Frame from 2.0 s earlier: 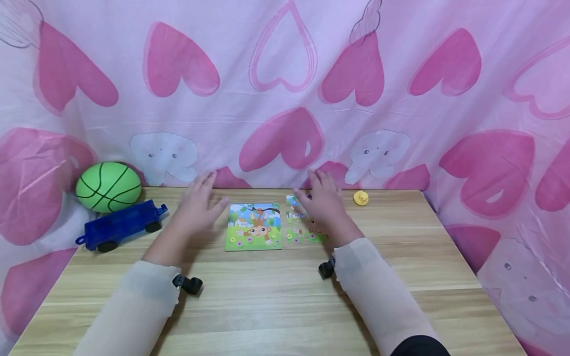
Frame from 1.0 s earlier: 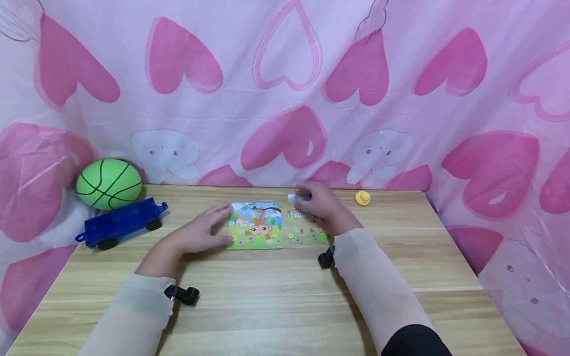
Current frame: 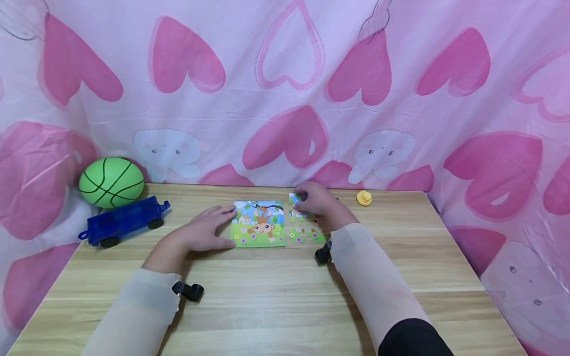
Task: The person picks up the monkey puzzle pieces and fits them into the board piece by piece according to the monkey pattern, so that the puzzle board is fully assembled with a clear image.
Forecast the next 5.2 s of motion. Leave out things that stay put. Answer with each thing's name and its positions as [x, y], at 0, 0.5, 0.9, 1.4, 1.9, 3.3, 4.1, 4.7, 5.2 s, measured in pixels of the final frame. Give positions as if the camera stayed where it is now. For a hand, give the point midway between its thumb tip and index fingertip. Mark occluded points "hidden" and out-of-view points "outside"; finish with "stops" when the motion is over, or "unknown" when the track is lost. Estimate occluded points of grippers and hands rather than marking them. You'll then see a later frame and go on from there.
puzzle corner piece with cloud and leaves: [296, 199] [294, 197] [291, 196] [273, 200] [254, 201] [244, 207] stops
right hand: [293, 199] [291, 199] [288, 196] [269, 199] [250, 199] [239, 210] [239, 210] [250, 199] [290, 191]

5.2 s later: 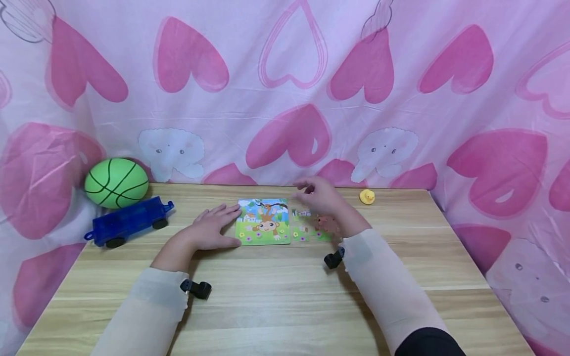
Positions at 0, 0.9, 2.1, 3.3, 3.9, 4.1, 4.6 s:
puzzle edge piece with branch and monkey tail: [315, 197] [314, 197] [310, 194] [268, 203] stops
right hand: [293, 190] [321, 193] [313, 191] [266, 201] [262, 206] stops

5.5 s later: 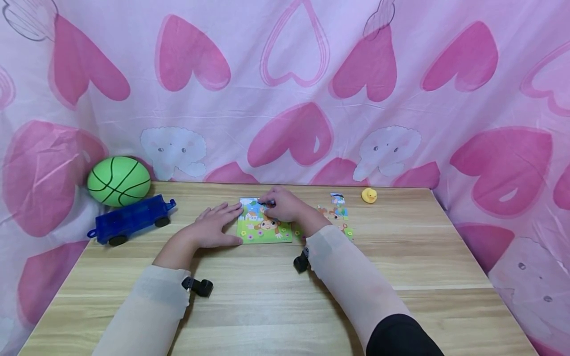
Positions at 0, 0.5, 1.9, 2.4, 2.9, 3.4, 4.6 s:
puzzle corner piece with sky and dark branch: [338, 198] [338, 198] [338, 198] [338, 198] [338, 198] [338, 198] [326, 193]
right hand: [260, 207] [258, 206] [330, 190] [341, 196] [340, 199] [340, 199] [329, 190]

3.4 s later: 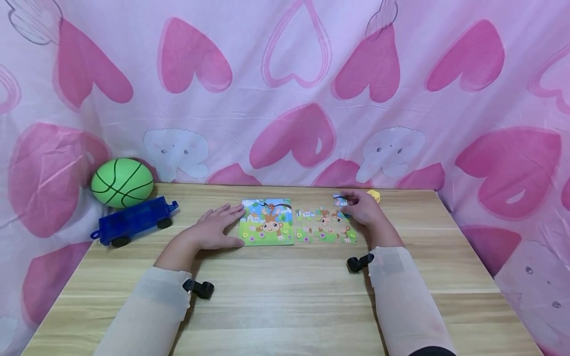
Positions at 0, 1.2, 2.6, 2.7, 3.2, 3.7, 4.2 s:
puzzle corner piece with sky and dark branch: [341, 200] [328, 194] [283, 203] stops
right hand: [343, 200] [331, 191] [282, 202] [282, 203] [280, 204] [278, 209] [278, 210]

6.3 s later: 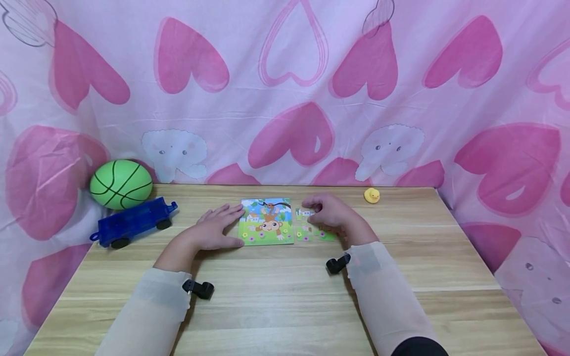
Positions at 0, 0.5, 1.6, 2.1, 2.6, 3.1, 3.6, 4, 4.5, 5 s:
puzzle edge piece with white house: [305, 213] [306, 210] [277, 212] [254, 214] [252, 214] stops
right hand: [306, 213] [306, 213] [272, 212] [253, 211] [252, 217] [250, 222] [250, 222] [249, 221] [256, 209] [287, 204]

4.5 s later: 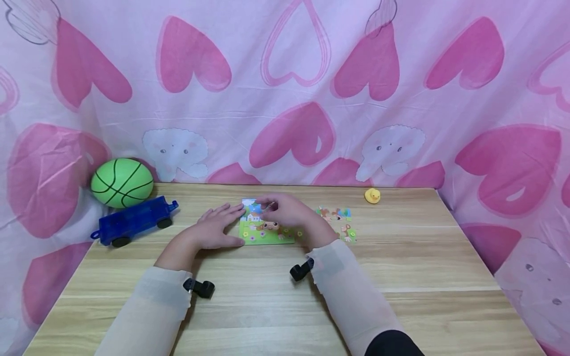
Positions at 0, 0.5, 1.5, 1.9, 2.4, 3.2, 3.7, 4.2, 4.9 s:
puzzle piece with monkey body and face: [325, 213] [325, 213] [325, 214] [324, 213] [323, 211] [319, 211] [295, 212] [273, 212] [267, 216]
right hand: [257, 209] [288, 204] [326, 214] [324, 215] [323, 211] [318, 203] [291, 205] [270, 206] [265, 212]

